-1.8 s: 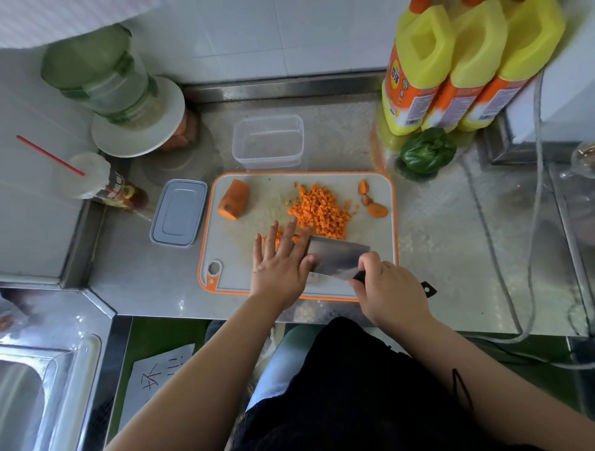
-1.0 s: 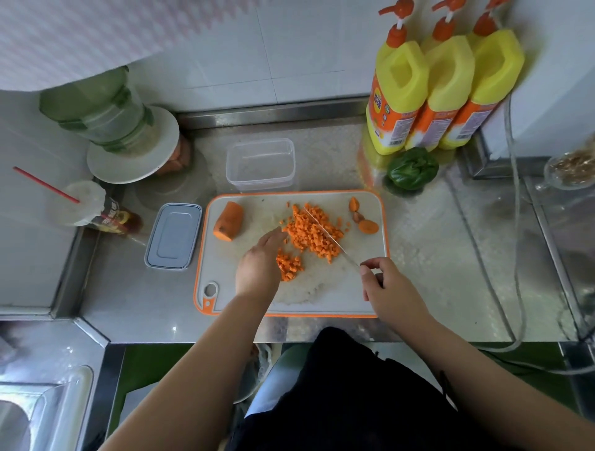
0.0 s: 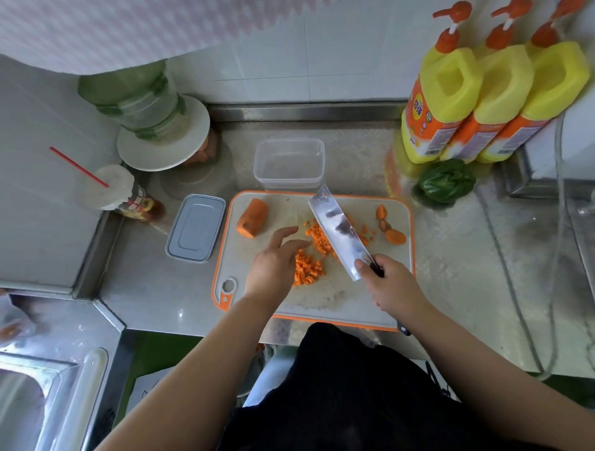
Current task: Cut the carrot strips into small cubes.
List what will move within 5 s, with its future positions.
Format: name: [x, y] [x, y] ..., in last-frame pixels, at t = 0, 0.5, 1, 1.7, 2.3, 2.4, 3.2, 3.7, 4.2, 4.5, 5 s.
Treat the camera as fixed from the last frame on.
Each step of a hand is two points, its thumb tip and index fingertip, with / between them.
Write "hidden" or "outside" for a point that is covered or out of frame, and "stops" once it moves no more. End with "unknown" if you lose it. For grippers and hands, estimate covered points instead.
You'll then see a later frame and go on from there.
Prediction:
steel cleaver with black handle: [346, 242] [339, 249] [293, 280] [332, 245] [330, 239] [331, 231] [380, 257] [390, 245] [348, 232] [308, 241] [287, 251]
thick carrot chunk: [252, 217] [252, 217] [252, 217] [254, 216] [267, 251] [271, 255] [270, 257] [270, 257] [275, 250] [272, 252] [265, 252]
batch of diced carrot: [306, 268] [306, 268] [304, 265] [342, 233] [341, 229] [335, 235] stops
left hand: [289, 255]/[305, 242] [276, 246]/[281, 242] [241, 228]/[241, 214] [258, 225]/[244, 205] [268, 262]/[255, 236] [274, 268]/[261, 238] [350, 251]/[341, 225] [315, 237]/[325, 225] [283, 259]/[267, 244] [283, 263]/[272, 243] [268, 257]/[268, 253]
right hand: [356, 261]/[373, 279] [352, 270]/[366, 283] [319, 287]/[336, 297] [347, 261]/[361, 275] [345, 256]/[357, 269] [343, 248]/[356, 260] [387, 280]/[412, 273] [412, 265]/[430, 264] [355, 256]/[367, 257] [325, 264]/[332, 274] [301, 272]/[301, 268]

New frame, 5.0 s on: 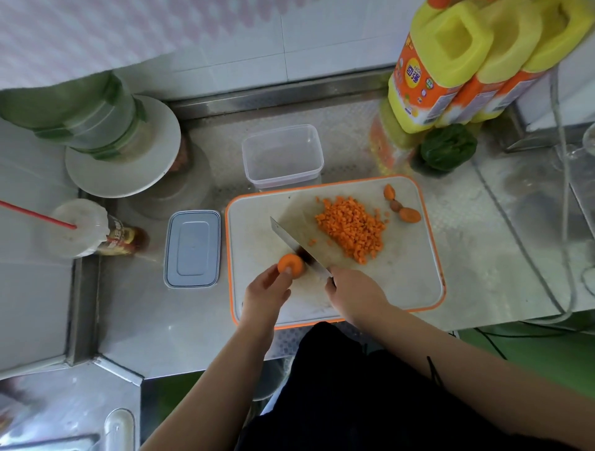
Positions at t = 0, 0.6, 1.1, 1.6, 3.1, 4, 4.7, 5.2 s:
steel cleaver with black handle: [307, 256] [294, 257] [290, 254] [289, 255] [333, 246] [367, 236] [346, 270] [335, 260]
thick carrot chunk: [291, 266] [290, 267] [290, 266] [288, 265] [275, 258] stops
carrot slice cut into strips: hidden hidden hidden hidden [317, 251] [330, 268] [336, 274] [338, 274]
left hand: [289, 267]/[288, 263] [289, 266]/[287, 264] [291, 265]/[288, 264] [291, 265]/[290, 264] [288, 266]/[266, 244] [298, 294]/[316, 276] [331, 280]/[331, 277] [327, 278]/[332, 272]
right hand: [329, 275]/[324, 270] [318, 281]/[313, 269] [318, 282]/[317, 273] [316, 284]/[317, 279] [350, 274]/[350, 269] [386, 268]/[382, 261] [370, 281]/[373, 281] [365, 278]/[367, 281]

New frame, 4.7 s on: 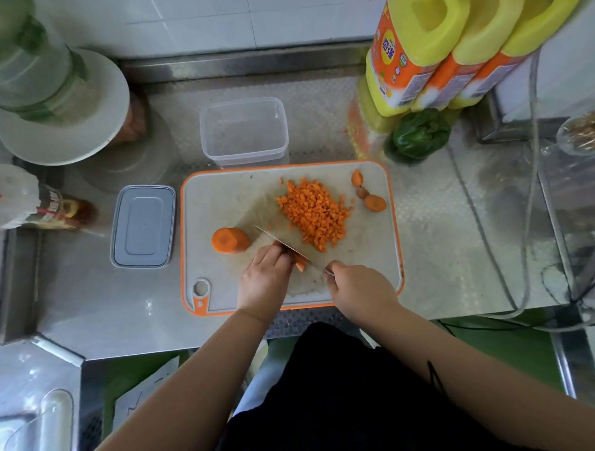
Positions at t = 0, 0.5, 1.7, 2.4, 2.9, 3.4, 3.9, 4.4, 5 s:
steel cleaver with black handle: [303, 257] [294, 245] [299, 259] [300, 255] [292, 249] [302, 246] [307, 232] [319, 266] [337, 234]
left hand: [289, 266]/[290, 263] [286, 264]/[290, 258] [279, 262]/[281, 260] [276, 263]/[281, 260] [279, 259]/[281, 262] [284, 253]/[281, 255] [285, 259]/[292, 253] [306, 249]/[296, 250] [268, 256]/[293, 243]
right hand: [326, 270]/[330, 269] [323, 266]/[326, 269] [322, 274]/[332, 281] [318, 271]/[332, 283] [311, 266]/[323, 277] [322, 261]/[329, 256] [324, 249]/[334, 253] [338, 289]/[351, 280] [355, 260]/[363, 252]

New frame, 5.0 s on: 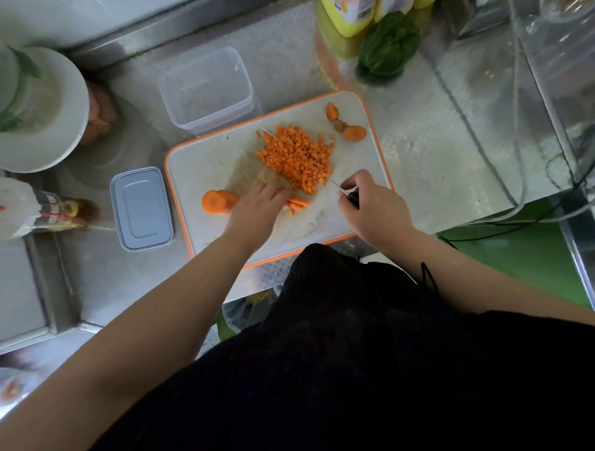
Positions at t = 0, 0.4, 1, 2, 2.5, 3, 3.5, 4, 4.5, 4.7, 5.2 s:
steel cleaver with black handle: [318, 171] [302, 186] [299, 192] [295, 199] [295, 202] [292, 195] [286, 203] [290, 210] [286, 196] [288, 210] [285, 195]
carrot slice cut into strips: [294, 203] [284, 196] [284, 200] [285, 202] [283, 206] [281, 207] [281, 209] [281, 213] stops
left hand: [262, 211]/[283, 194] [278, 206]/[274, 191] [284, 213]/[279, 211] [284, 208]/[279, 210] [282, 209]/[278, 212] [280, 210]/[276, 213] [277, 212]/[276, 214] stops
right hand: [339, 192]/[347, 183] [329, 206]/[336, 200] [328, 203]/[337, 207] [321, 211]/[333, 221] [323, 214]/[334, 223] [315, 213]/[330, 224] [312, 216]/[324, 225] [314, 219]/[324, 222] [309, 214]/[322, 223] [310, 221]/[323, 226] [306, 215]/[321, 228]

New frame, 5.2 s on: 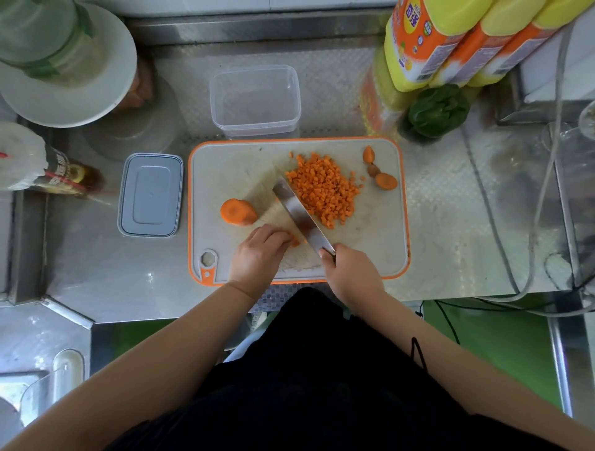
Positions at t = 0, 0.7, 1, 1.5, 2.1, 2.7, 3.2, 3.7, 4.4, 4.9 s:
steel cleaver with black handle: [307, 223] [307, 231] [304, 244] [304, 243] [303, 252] [329, 223] [339, 217] [337, 259] [347, 227] [366, 224]
left hand: [288, 237]/[288, 239] [287, 239]/[289, 242] [281, 247]/[279, 247] [284, 244]/[283, 246] [284, 243]/[282, 247] [286, 232]/[306, 214] [283, 234]/[297, 207] [286, 208]/[285, 210] [285, 248]/[307, 197] [311, 230]/[331, 182]
right hand: [322, 248]/[334, 266] [319, 256]/[328, 269] [323, 265]/[332, 274] [321, 263]/[330, 275] [319, 272]/[335, 291] [343, 245]/[360, 264] [352, 236]/[359, 252] [359, 261]/[384, 265] [375, 248]/[386, 235] [393, 258]/[407, 237]

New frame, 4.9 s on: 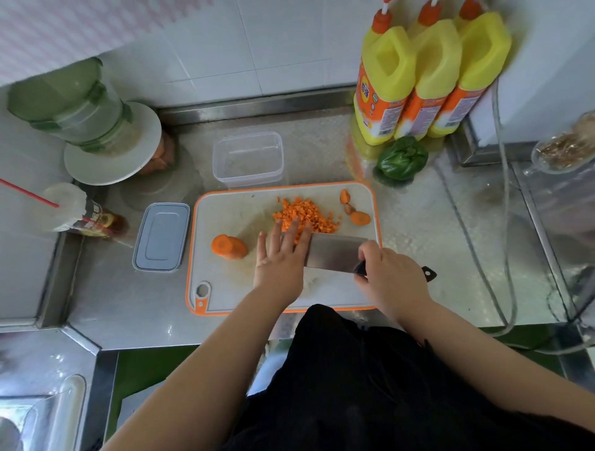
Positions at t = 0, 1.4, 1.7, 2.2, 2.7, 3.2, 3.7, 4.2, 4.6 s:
steel cleaver with black handle: [337, 254] [284, 237] [271, 252] [262, 260] [258, 264] [250, 261] [252, 254] [254, 262] [250, 262]
thick carrot chunk: [229, 246] [233, 248] [246, 265] [246, 266] stops
left hand: [289, 261]/[304, 218] [237, 259]/[227, 236] [247, 281]/[239, 246] [247, 268]/[246, 265] [251, 264]/[249, 268] [251, 261]/[249, 261] [247, 258]/[247, 264] [248, 267]/[247, 266] [250, 268]/[249, 262]
right hand: [366, 285]/[372, 263] [297, 258]/[304, 253] [284, 269]/[292, 271] [286, 272]/[288, 278] [286, 280]/[284, 280] [292, 280]/[282, 282] [287, 271]/[280, 274] [289, 280]/[284, 281] [293, 285]/[282, 283]

